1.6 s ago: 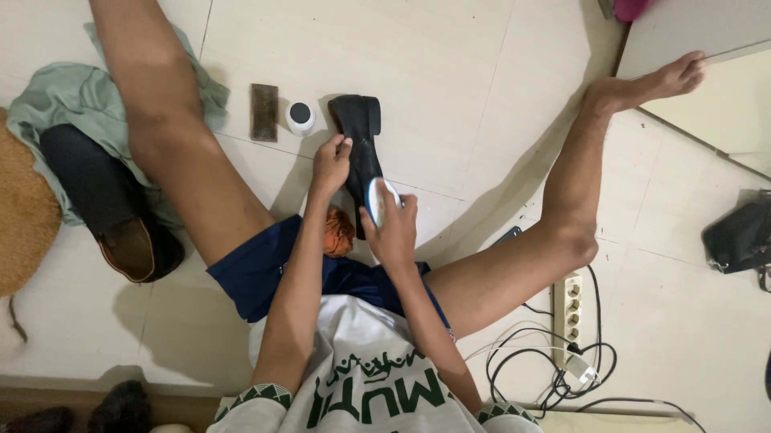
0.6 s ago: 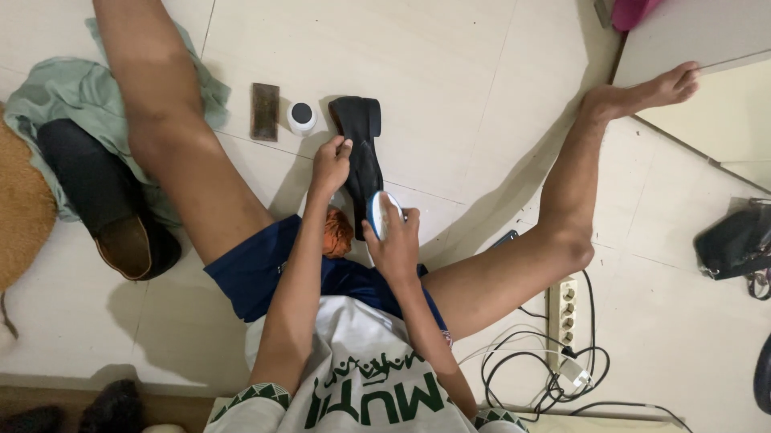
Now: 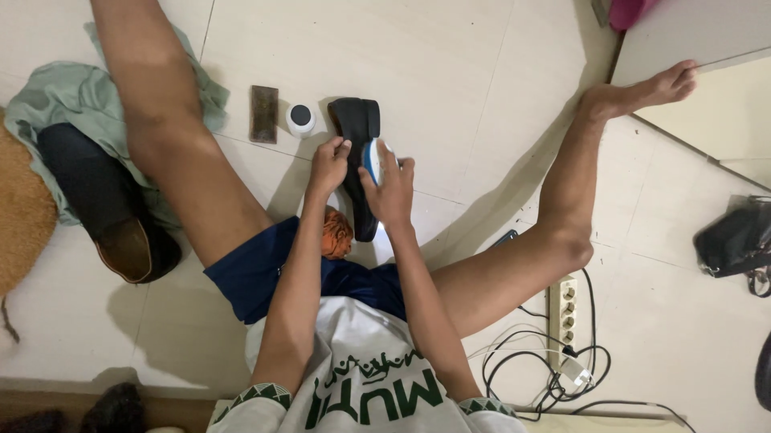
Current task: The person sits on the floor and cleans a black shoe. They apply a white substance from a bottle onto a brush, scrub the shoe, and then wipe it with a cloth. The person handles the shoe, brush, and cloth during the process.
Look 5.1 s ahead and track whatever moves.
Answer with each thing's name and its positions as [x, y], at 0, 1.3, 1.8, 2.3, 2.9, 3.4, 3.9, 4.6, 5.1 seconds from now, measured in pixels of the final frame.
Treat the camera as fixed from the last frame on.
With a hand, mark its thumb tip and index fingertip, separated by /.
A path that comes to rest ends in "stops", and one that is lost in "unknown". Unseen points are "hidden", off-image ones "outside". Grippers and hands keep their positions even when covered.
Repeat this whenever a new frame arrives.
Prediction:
black leather shoe: [358, 166] [363, 161] [364, 162] [364, 163] [359, 148] [364, 163] [363, 161] [362, 161] [356, 157]
blue and white scrub brush: [375, 161] [377, 223] [379, 214] [372, 238] [374, 173] [373, 232] [381, 201] [380, 192] [375, 157]
right hand: [358, 174]/[379, 144] [359, 233]/[376, 207] [360, 223]/[378, 198] [358, 248]/[373, 221] [355, 184]/[374, 155] [356, 242]/[376, 213] [363, 207]/[384, 182] [363, 202]/[382, 172] [355, 167]/[374, 138]

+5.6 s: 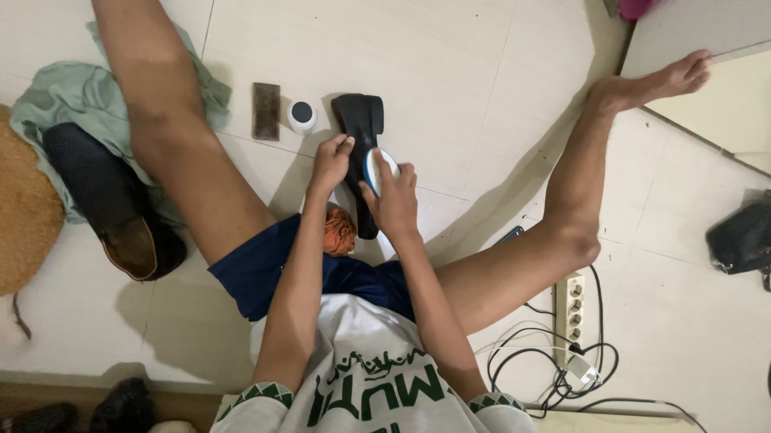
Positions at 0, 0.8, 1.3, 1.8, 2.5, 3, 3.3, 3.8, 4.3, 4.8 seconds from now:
black leather shoe: [359, 156] [358, 169] [354, 156] [351, 172] [356, 165] [373, 176] [374, 178] [379, 173] stops
blue and white scrub brush: [379, 172] [370, 128] [373, 167] [359, 139] [371, 155] [409, 181] [403, 177] [416, 176] [431, 169] [419, 174]
left hand: [352, 141]/[354, 139] [338, 131]/[347, 134] [332, 124]/[346, 133] [311, 119]/[347, 133] [324, 126]/[346, 132] [376, 112]/[386, 136] [365, 112]/[377, 132] [351, 234]/[347, 200] [339, 212]/[348, 187] [339, 209]/[346, 184]
right hand: [360, 186]/[377, 153] [352, 144]/[368, 107] [357, 185]/[364, 148] [345, 160]/[352, 122] [358, 171]/[365, 132] [397, 195]/[418, 160] [390, 190]/[411, 156] [402, 183]/[427, 155] [414, 177]/[444, 152] [404, 191]/[417, 158]

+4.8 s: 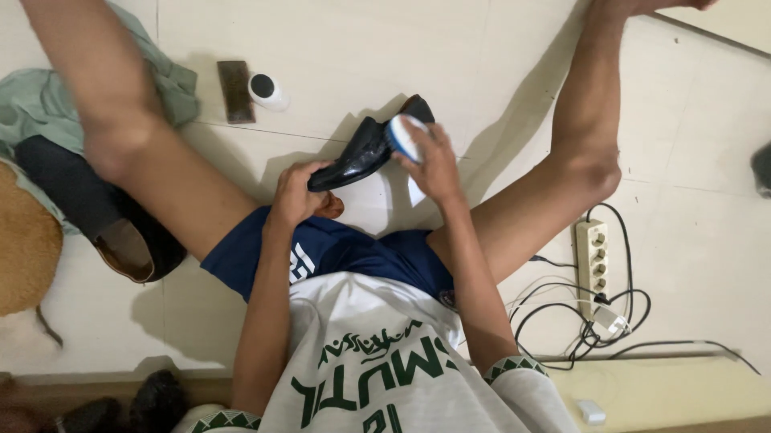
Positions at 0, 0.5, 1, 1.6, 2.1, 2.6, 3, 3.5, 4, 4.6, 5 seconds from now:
black leather shoe: [367, 149] [370, 148] [377, 153] [396, 159] [408, 158] [411, 139] [404, 139] [397, 133] [395, 148] [404, 133] [388, 136]
blue and white scrub brush: [407, 138] [405, 144] [442, 107] [421, 146] [433, 151] [437, 172] [433, 179] [419, 187] [448, 160] [418, 186] [395, 205]
left hand: [328, 188]/[332, 160] [326, 187]/[331, 161] [334, 200]/[339, 180] [421, 92]/[412, 112] [422, 87]/[411, 114] [361, 112]/[422, 87] [349, 141]/[417, 105] [343, 154]/[406, 107] [374, 177]/[427, 114] [328, 180]/[396, 109] [304, 168]/[374, 102]
right hand: [394, 158]/[403, 121] [385, 154]/[414, 125] [427, 108]/[450, 99] [402, 155]/[440, 134] [408, 161]/[459, 136] [403, 186]/[462, 154] [403, 187]/[453, 153] [386, 197]/[437, 166] [410, 167]/[465, 129] [383, 193]/[429, 165] [368, 212]/[400, 189]

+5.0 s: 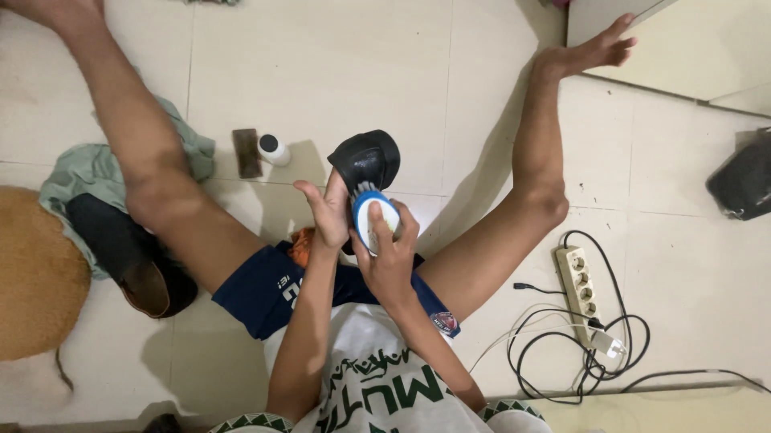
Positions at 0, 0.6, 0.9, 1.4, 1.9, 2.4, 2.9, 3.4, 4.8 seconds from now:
blue and white scrub brush: [375, 219] [381, 199] [392, 215] [396, 222] [388, 231] [375, 209] [382, 216] [392, 230] [386, 228]
left hand: [299, 191]/[354, 141] [305, 195]/[383, 168] [308, 178]/[372, 186] [365, 182]/[375, 194] [331, 169]/[349, 184] [337, 171]/[354, 181] [344, 176]/[361, 185] [320, 176]/[343, 186] [291, 187]/[307, 173]
right hand: [354, 229]/[376, 203] [358, 206]/[376, 179] [369, 223]/[394, 197] [372, 232]/[399, 201] [370, 244]/[384, 217] [358, 220]/[367, 194] [362, 226]/[376, 200] [374, 242]/[390, 214] [365, 245]/[382, 211]

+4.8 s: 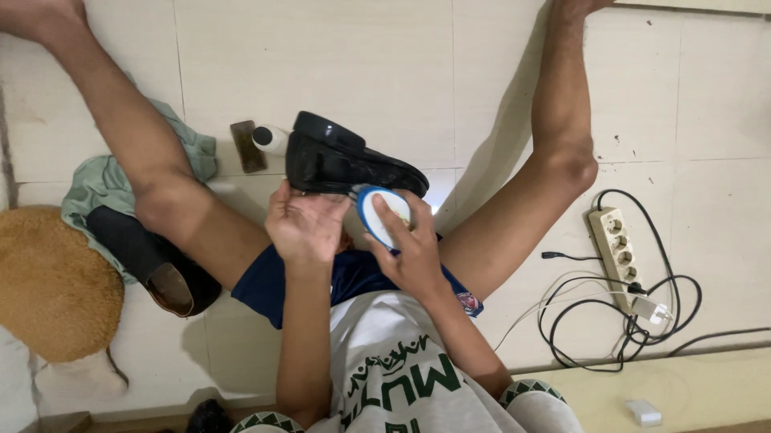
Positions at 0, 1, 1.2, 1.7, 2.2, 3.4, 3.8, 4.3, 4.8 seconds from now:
black leather shoe: [345, 159] [333, 170] [339, 169] [334, 170] [347, 168] [354, 166] stops
left hand: [283, 181]/[297, 165] [275, 194]/[295, 183] [287, 179]/[317, 165] [280, 179]/[311, 171] [298, 177]/[329, 170] [308, 184]/[340, 176] [304, 186]/[343, 167] [318, 194]/[354, 174] [313, 194]/[357, 168]
right hand: [366, 234]/[377, 198] [372, 242]/[372, 219] [373, 239]/[376, 215] [381, 241]/[379, 221] [367, 232]/[363, 214] [370, 232]/[375, 214] [366, 226]/[369, 208] [361, 221]/[365, 203] [355, 219]/[370, 193]

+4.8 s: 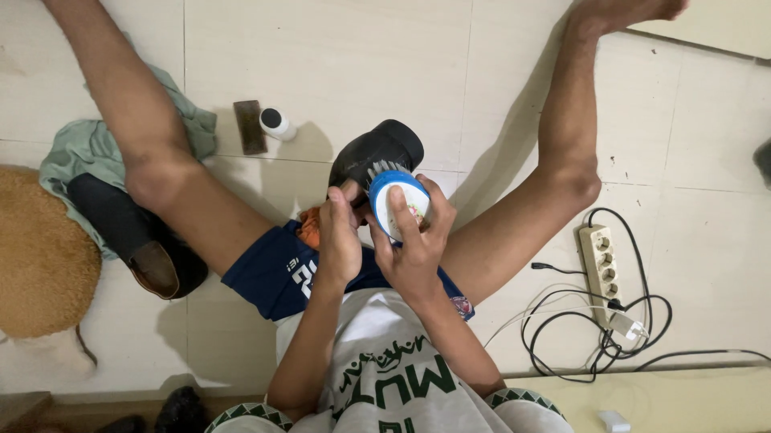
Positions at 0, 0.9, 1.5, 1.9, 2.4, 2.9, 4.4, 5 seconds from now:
blue and white scrub brush: [399, 203] [400, 205] [400, 227] [401, 204] [434, 189] [407, 211] [414, 200] [392, 209]
left hand: [333, 184]/[377, 161] [325, 201]/[398, 183] [311, 199]/[395, 163] [326, 200]/[399, 178] [304, 200]/[377, 155] [306, 205]/[380, 161] [305, 198]/[381, 160] [308, 198]/[380, 168]
right hand: [371, 214]/[393, 189] [371, 215]/[394, 187] [376, 237]/[394, 212] [374, 213]/[396, 186] [410, 199]/[444, 166] [381, 225]/[406, 189] [388, 213]/[414, 179] [367, 224]/[386, 190]

